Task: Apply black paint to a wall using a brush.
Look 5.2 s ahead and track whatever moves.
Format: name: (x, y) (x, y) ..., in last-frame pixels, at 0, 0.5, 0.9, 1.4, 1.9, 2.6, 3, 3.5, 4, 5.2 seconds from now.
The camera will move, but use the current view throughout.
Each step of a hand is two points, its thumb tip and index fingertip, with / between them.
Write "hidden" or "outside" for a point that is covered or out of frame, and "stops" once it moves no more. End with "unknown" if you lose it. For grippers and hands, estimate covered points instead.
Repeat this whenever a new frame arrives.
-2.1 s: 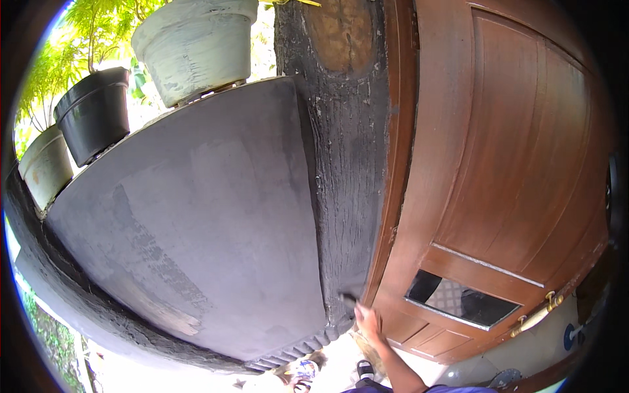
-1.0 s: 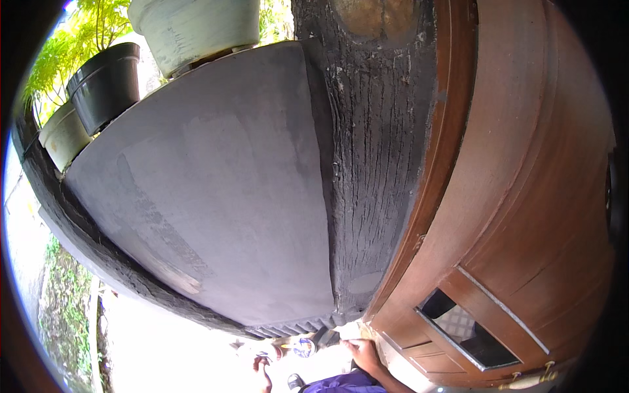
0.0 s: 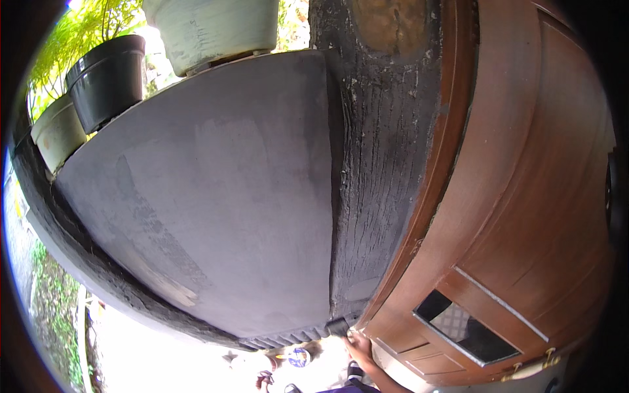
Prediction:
wide paintbrush with red-tipped handle: (345, 332) (348, 338) (399, 156) (370, 141) (370, 294) (383, 210) (349, 306) (361, 238) (368, 354) (327, 385)
left hand: (266, 378)/(269, 375) (273, 363)/(276, 361) (276, 375)/(275, 370) (262, 380)/(261, 376) (276, 373)/(274, 363) (285, 371)/(280, 362) (296, 378)/(296, 369) (308, 369)/(306, 362) (296, 381)/(295, 378) (256, 392)/(258, 386)
right hand: (344, 340)/(347, 344) (347, 347)/(352, 341) (396, 190)/(402, 162) (371, 179)/(376, 144) (370, 310)/(371, 296) (384, 238)/(387, 217) (352, 309)/(352, 305) (363, 266)/(361, 250) (368, 359)/(375, 348) (331, 385)/(329, 392)

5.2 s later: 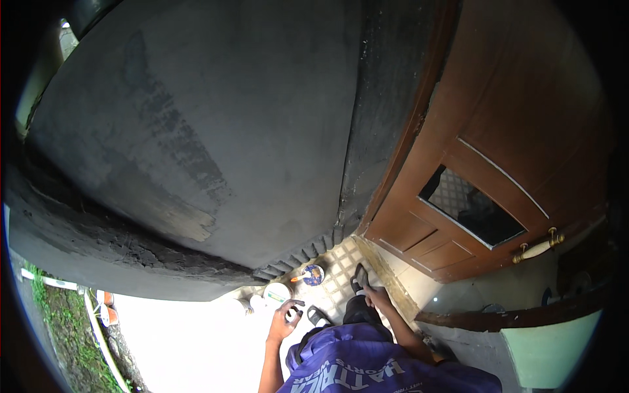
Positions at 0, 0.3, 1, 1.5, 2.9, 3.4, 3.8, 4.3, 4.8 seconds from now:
wide paintbrush with red-tipped handle: (363, 286) (371, 179) (342, 218) (347, 157) (363, 222) (397, 229) (436, 138) (408, 4) (385, 103)
left hand: (302, 314)/(302, 306) (299, 318)/(299, 311) (315, 307)/(315, 299) (326, 290)/(323, 282) (299, 282)/(287, 269) (287, 124)/(293, 118) (308, 87)/(310, 72) stops
right hand: (367, 285)/(366, 294) (381, 191)/(367, 201) (346, 222)/(349, 233) (350, 171)/(352, 188) (366, 225)/(370, 232) (406, 235)/(404, 237) (463, 139)/(457, 145) (425, 3)/(417, 9) (391, 102)/(393, 114)

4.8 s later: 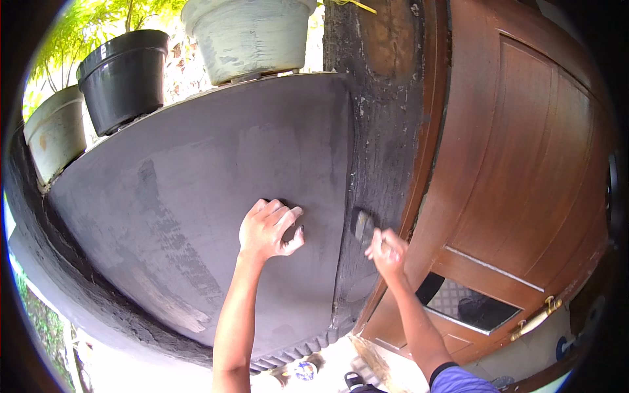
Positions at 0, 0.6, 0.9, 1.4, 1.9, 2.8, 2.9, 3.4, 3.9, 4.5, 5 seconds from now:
wide paintbrush with red-tipped handle: (370, 233) (365, 216) (366, 304) (382, 385) outside hidden hidden hidden hidden hidden hidden
left hand: (296, 226)/(296, 216) (296, 223)/(298, 216) (294, 231)/(296, 223) outside outside outside outside outside unknown
right hand: (374, 231)/(376, 242) (370, 225)/(373, 236) (365, 302)/(369, 308) outside outside unknown

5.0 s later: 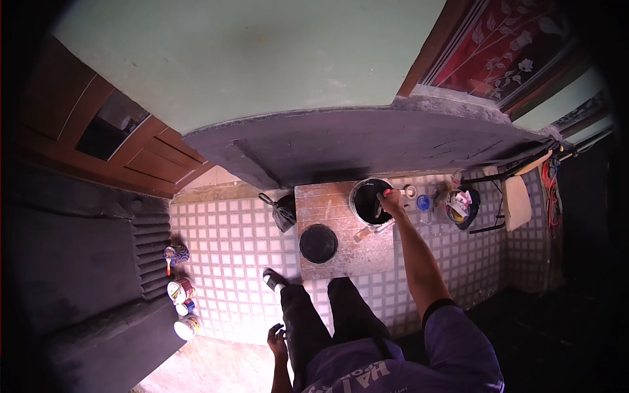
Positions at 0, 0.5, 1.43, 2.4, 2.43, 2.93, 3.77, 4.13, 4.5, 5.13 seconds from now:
wide paintbrush with red-tipped handle: (381, 200) (372, 206) (386, 203) (342, 257) (338, 257) (310, 260) (321, 251) (308, 253) (331, 240) (332, 247)
left hand: (283, 332)/(280, 325) (287, 331)/(285, 325) (288, 335)/(286, 330) (292, 319)/(288, 314) (290, 315)/(287, 310) (293, 265)/(292, 262) (300, 254)/(299, 253) stops
right hand: (378, 194)/(383, 198) (369, 200)/(369, 201) (395, 204)/(390, 200) (346, 258)/(347, 255) (341, 259)/(342, 255) (308, 265)/(308, 258) (321, 264)/(322, 256) (308, 264)/(307, 255) (330, 246)/(330, 241) (333, 261)/(333, 256)

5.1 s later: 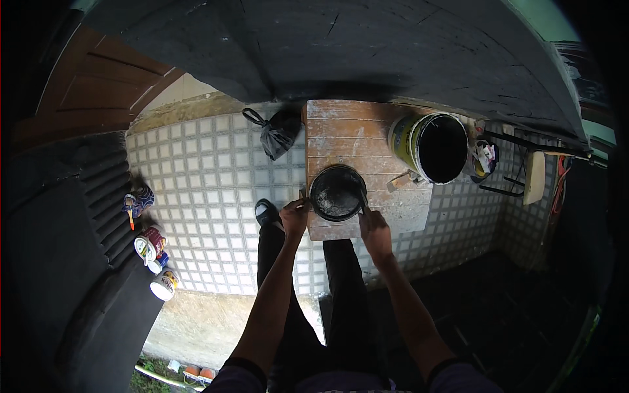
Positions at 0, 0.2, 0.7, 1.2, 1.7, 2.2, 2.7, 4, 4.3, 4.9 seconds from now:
wide paintbrush with red-tipped handle: (362, 199) (337, 209) (364, 180) (345, 230) (223, 257) (172, 249) (55, 226) hidden hidden hidden
left hand: (309, 202)/(308, 199) (310, 203)/(308, 200) (311, 198)/(312, 196) (281, 267)/(277, 266) (260, 329)/(266, 330) (203, 322)/(200, 314) (211, 308)/(214, 301) (135, 274)/(138, 267) (146, 261)/(151, 254) (124, 276)/(129, 271)
right hand: (361, 220)/(362, 213) (335, 228)/(336, 221) (366, 183)/(367, 183) (371, 227)/(356, 227) (257, 265)/(249, 260) (197, 257)/(195, 259) (56, 223)/(62, 223) unknown

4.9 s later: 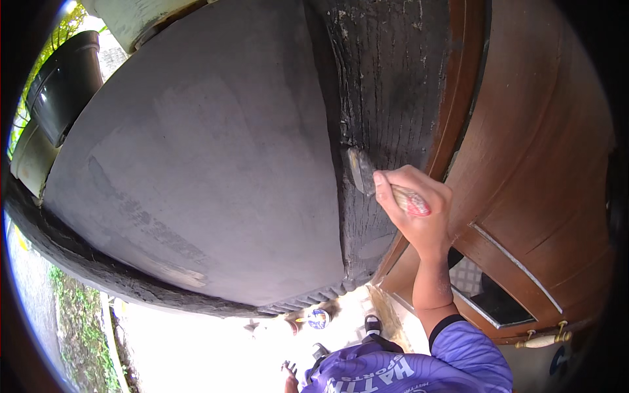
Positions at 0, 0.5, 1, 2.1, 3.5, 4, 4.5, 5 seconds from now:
wide paintbrush with red-tipped handle: (371, 178) (366, 199) (353, 238) (354, 268) (356, 251) (361, 243) (376, 246) (380, 254)
left hand: (284, 362)/(285, 359) (295, 363)/(297, 360) (295, 371)/(297, 368) (292, 373)/(293, 371) (297, 372)/(297, 370) (291, 370)/(292, 367) (288, 362)/(290, 359) (292, 355)/(295, 354)
right hand: (382, 178)/(386, 174) (374, 199)/(381, 200) (357, 244)/(359, 244) (356, 271)/(357, 270) (355, 271)/(358, 263) (361, 258)/(365, 254) (376, 264)/(382, 263) (383, 264)/(386, 271)

